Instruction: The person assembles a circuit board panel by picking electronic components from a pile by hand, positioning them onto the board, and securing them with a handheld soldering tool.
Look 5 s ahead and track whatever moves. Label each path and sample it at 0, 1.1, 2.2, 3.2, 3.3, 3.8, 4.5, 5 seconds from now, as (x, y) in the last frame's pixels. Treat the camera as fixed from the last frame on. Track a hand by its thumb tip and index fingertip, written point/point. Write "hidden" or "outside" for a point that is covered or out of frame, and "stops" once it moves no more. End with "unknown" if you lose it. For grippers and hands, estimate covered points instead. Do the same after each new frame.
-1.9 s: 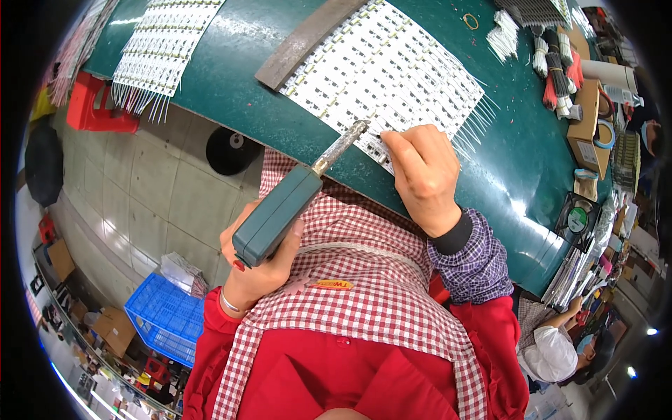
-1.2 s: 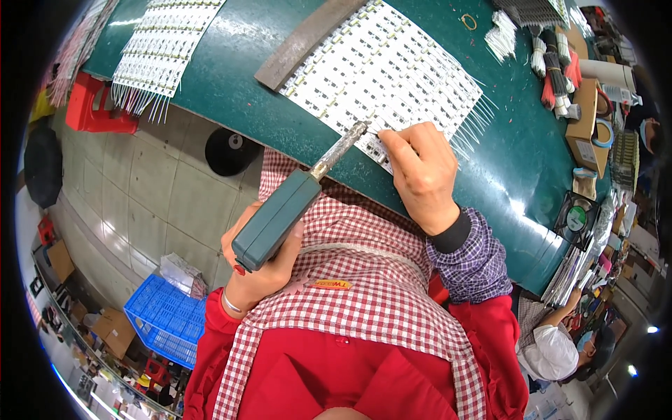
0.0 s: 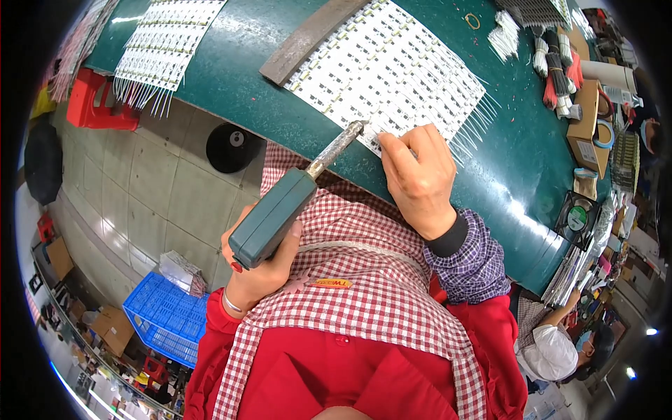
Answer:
dark green soldering gun: (281, 208) (284, 215) (256, 194) (271, 217) (278, 218) (285, 216) (263, 223) (243, 205)
small bunch of short white wires: hidden hidden (498, 49) (368, 150) (370, 150) (371, 150) (373, 150) (351, 132)
left hand: (296, 228)/(289, 213) (296, 232)/(291, 220) (279, 215)/(267, 191) (286, 237)/(281, 224) (290, 237)/(284, 221) (294, 237)/(287, 221) (283, 240)/(275, 225) (267, 225)/(255, 204)
right hand: (387, 149)/(386, 140) (385, 150)/(380, 139) (494, 54)/(497, 53) (378, 160)/(377, 151) (379, 161)/(377, 152) unknown

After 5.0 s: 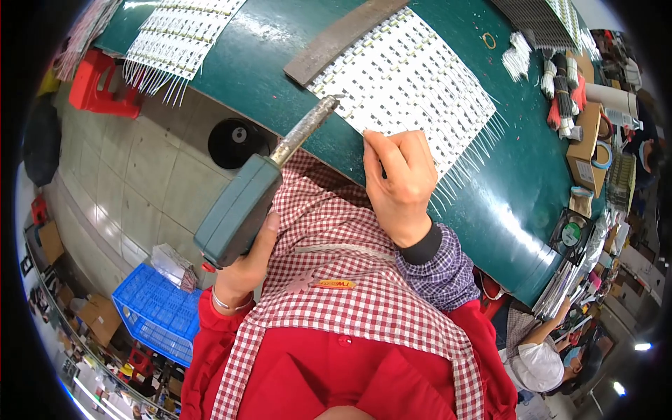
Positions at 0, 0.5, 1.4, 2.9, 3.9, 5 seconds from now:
dark green soldering gun: (248, 198) (269, 206) (260, 206) (277, 205) (273, 206) (267, 203)
small bunch of short white wires: (364, 132) (362, 131) (391, 139) (367, 128) (370, 123) (384, 132)
left hand: (272, 221)/(261, 198) (282, 222)/(276, 210) (279, 226)/(272, 213) (286, 226)/(280, 209) (285, 223)/(278, 206) (283, 221)/(274, 203)
right hand: (369, 147)/(369, 135) (370, 145)/(369, 131) (398, 153)/(397, 139) (383, 139)/(373, 126) (381, 137)/(377, 124) (394, 148)/(390, 134)

